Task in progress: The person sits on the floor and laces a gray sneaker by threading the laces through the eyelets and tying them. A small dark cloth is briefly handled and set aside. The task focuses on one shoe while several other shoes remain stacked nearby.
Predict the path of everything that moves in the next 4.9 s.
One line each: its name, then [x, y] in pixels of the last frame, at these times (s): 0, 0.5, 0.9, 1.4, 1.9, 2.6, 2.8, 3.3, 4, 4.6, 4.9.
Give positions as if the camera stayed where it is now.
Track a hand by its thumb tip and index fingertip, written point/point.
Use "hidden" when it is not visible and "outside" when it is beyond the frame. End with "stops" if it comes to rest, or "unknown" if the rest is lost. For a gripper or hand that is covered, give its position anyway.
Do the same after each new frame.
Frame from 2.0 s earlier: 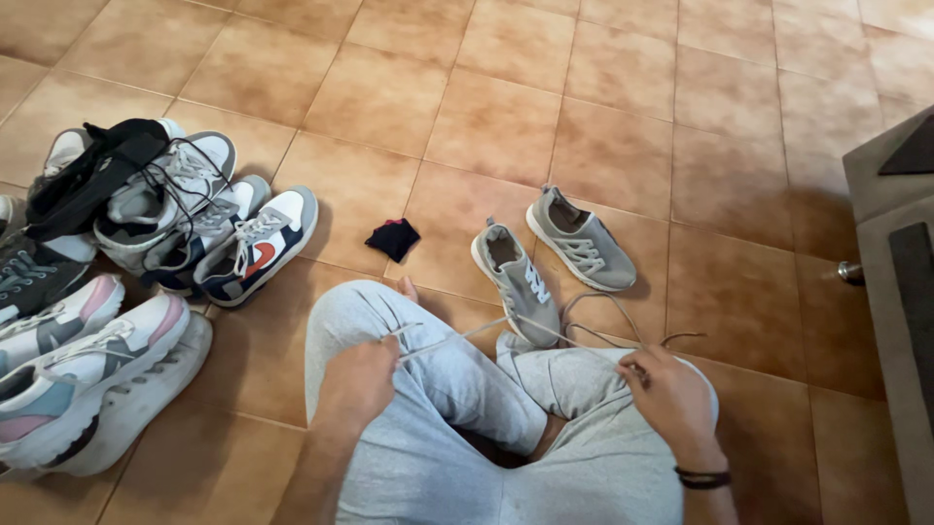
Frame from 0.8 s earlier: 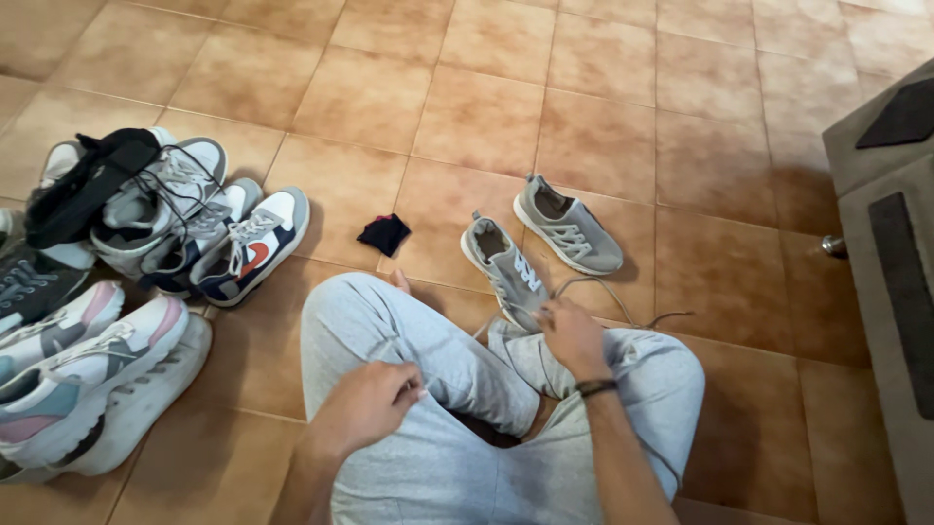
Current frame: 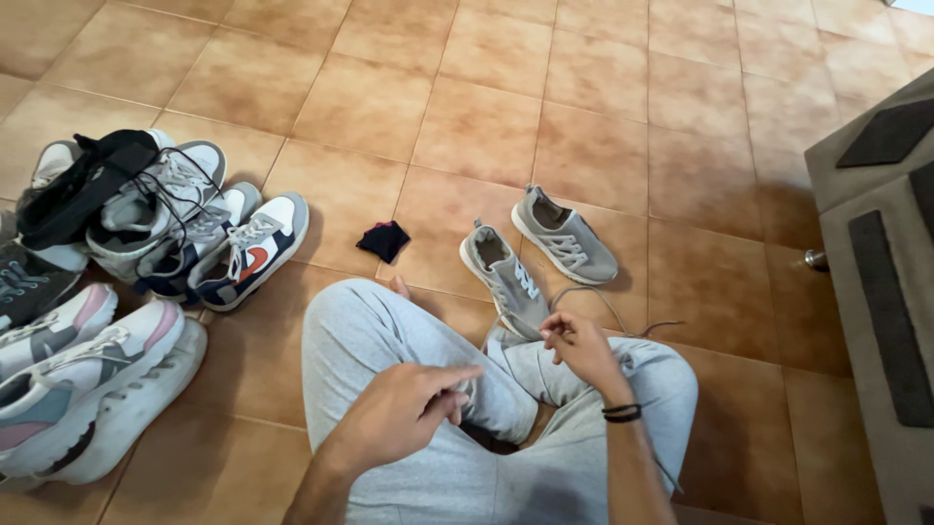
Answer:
gray shoelace: [511, 324] [534, 338] [561, 343] [604, 359] [619, 379] [636, 377] [638, 384] [647, 407] [630, 424] [506, 319] [506, 310]
left hand: [457, 402]/[483, 374] [501, 394]/[532, 349] [528, 359]/[557, 324] [571, 354]/[588, 337] [586, 367]/[616, 359] [581, 366]/[600, 360] [579, 369]/[598, 360] [582, 361]/[593, 359] [547, 374]/[562, 368] [399, 325]/[392, 306] [498, 313]/[489, 306]
right hand: [547, 335]/[544, 330] [567, 348]/[567, 340] [592, 358]/[591, 347] [652, 391]/[652, 380] [659, 412]/[648, 410] [696, 411]/[687, 404] [701, 423]/[704, 420] [735, 462]/[728, 447] [771, 444]/[766, 443] [643, 343]/[650, 325] [511, 305]/[511, 295]

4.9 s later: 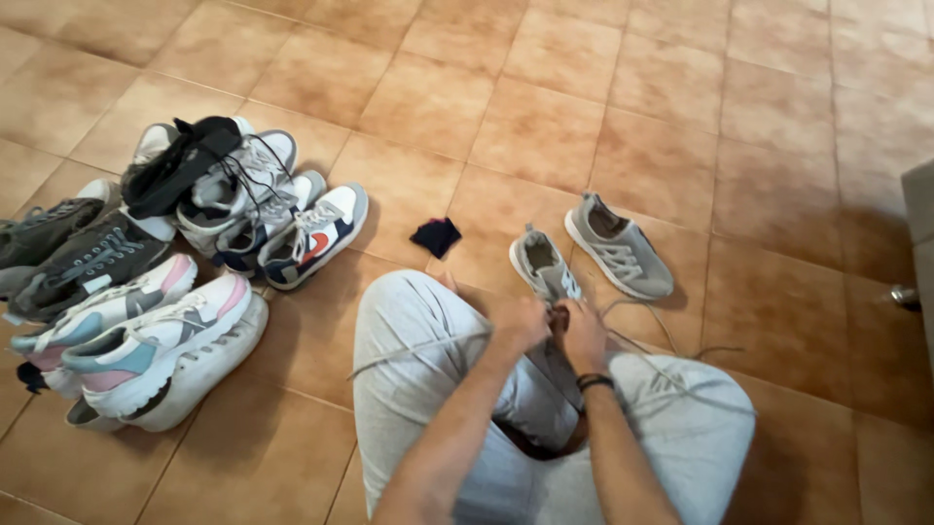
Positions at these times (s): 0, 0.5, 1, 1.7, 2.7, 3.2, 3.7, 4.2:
gray sneaker with white sole: [549, 283] [551, 277] [554, 282] [558, 307] stops
gray shoelace: [552, 321] [548, 323] [544, 329] [553, 326] [589, 406] [685, 476] [697, 503] [630, 411]
left hand: [544, 323]/[535, 315] [541, 334]/[535, 331] [530, 341]/[525, 339] [474, 368]/[464, 371] [515, 448]/[510, 433] [610, 503]/[661, 481] [696, 497]/[746, 478] [492, 340]/[497, 328]
right hand: [557, 316]/[558, 306] [556, 318]/[562, 312] [560, 317]/[572, 319] [582, 333]/[587, 333] [735, 453]/[738, 449] [813, 520]/[805, 507] [700, 495]/[748, 488] [869, 447]/[891, 456]

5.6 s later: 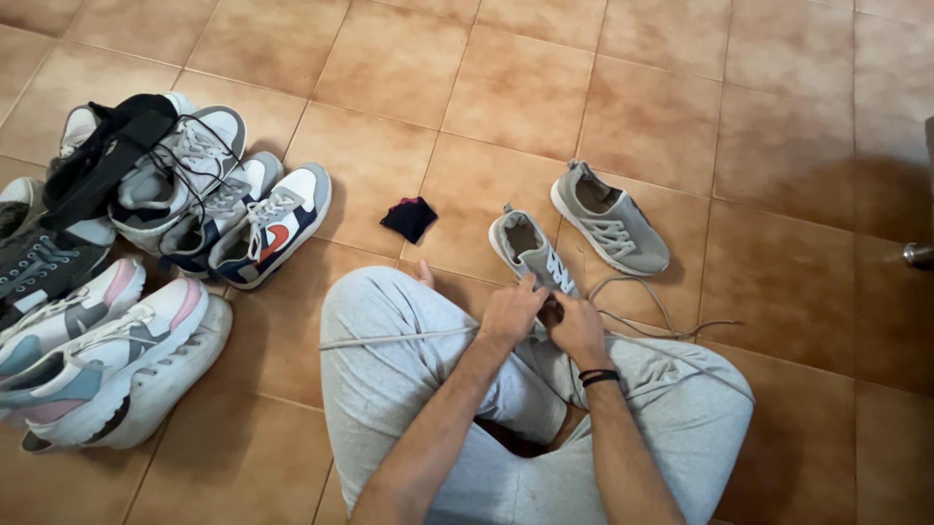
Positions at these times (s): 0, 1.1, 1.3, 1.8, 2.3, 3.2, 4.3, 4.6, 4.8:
gray sneaker with white sole: [533, 264] [531, 289] stops
gray shoelace: [537, 315] [541, 313] [543, 315] [557, 363] outside outside [545, 372] [540, 324] [527, 308]
left hand: [536, 302]/[540, 297] [515, 323]/[511, 319] [506, 337]/[502, 335] [469, 400]/[486, 376] outside outside [261, 163]/[268, 166] [332, 224]/[310, 208] [470, 265]/[464, 253]
right hand: [544, 308]/[549, 302] [571, 326]/[578, 325] [594, 348]/[604, 347] [673, 424]/[675, 411] outside [677, 520]/[711, 523] outside [763, 322]/[800, 309] [561, 319]/[560, 302]

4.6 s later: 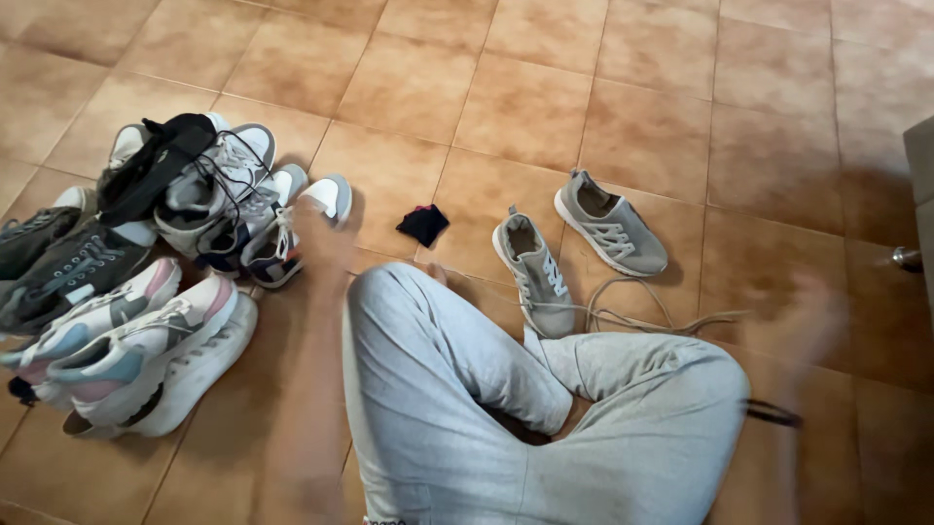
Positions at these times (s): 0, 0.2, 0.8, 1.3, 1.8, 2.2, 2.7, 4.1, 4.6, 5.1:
gray sneaker with white sole: [534, 274] [534, 274] [541, 245] [539, 250] [531, 256] [534, 258] [541, 262] [504, 235] stops
gray shoelace: [552, 306] [539, 299] [533, 284] [531, 283] [527, 287] [530, 292] [539, 297] [571, 304] [500, 288] [483, 257]
left hand: [361, 222]/[341, 208] [485, 259]/[479, 249] [524, 277]/[520, 272] [516, 294]/[518, 285] [521, 294]/[516, 292] [519, 293]/[520, 290] [513, 290]/[511, 287] [527, 290]/[525, 284] [609, 355]/[609, 346] [554, 300]/[558, 297]
right hand: [759, 298]/[791, 282] [572, 307]/[570, 291] [537, 292]/[539, 285] [529, 288]/[531, 282] [527, 291]/[534, 289] [535, 292]/[536, 295] [552, 302]/[554, 313] [647, 345]/[641, 345] [639, 365]/[645, 361] [592, 294]/[599, 307]

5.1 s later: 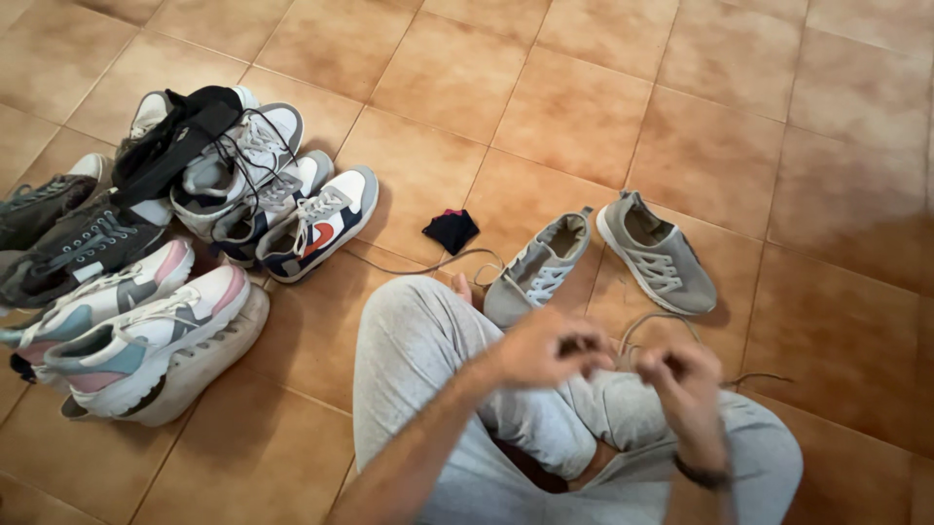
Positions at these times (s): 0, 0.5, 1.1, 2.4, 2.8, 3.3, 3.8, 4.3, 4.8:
gray sneaker with white sole: [537, 270] [541, 261] [549, 277] [556, 269] stops
gray shoelace: [517, 290] [502, 260] [480, 273] [554, 306] [555, 308] [554, 306] [571, 313] [579, 317] [563, 309]
left hand: [595, 358]/[600, 353] [428, 211]/[432, 206] [350, 203]/[353, 197] [547, 307]/[550, 303] [546, 307]/[549, 302] [553, 305]/[551, 301] [559, 307]/[552, 304] stops
right hand: [637, 350]/[641, 364] [524, 299]/[532, 279] [543, 307]/[550, 304] [561, 315]/[563, 307] [563, 314]/[564, 307] [560, 312]/[561, 309] [594, 323]/[597, 317] [692, 349]/[694, 345] [566, 317]/[571, 317]

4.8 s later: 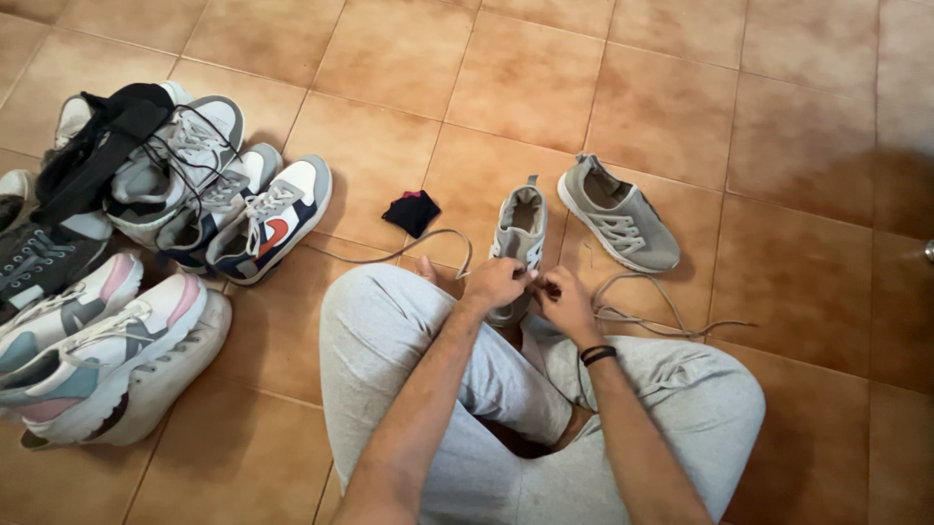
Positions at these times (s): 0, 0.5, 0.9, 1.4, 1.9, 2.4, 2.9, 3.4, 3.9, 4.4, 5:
gray shoelace: [533, 281] [556, 290] [544, 285] [521, 285] [525, 281] [530, 280] [533, 283] [538, 278] [535, 275] [539, 282] [519, 278]
left hand: [531, 277]/[522, 276] [526, 277]/[521, 274] [510, 266]/[513, 257] [485, 279]/[491, 258] [485, 273]/[487, 271] [487, 277]/[489, 271] [513, 268]/[510, 253] [517, 285]/[525, 272] [521, 282]/[523, 270] [521, 285]/[529, 272] [496, 274]/[495, 259]
right hand: [536, 289]/[541, 288] [608, 301]/[614, 302] [548, 291]/[552, 276] [540, 283]/[547, 283] [563, 288]/[571, 287] [569, 286]/[576, 280] [541, 285]/[547, 282] [548, 288]/[548, 281] [540, 279]/[542, 284] [544, 287]/[552, 286] [531, 292]/[531, 274]

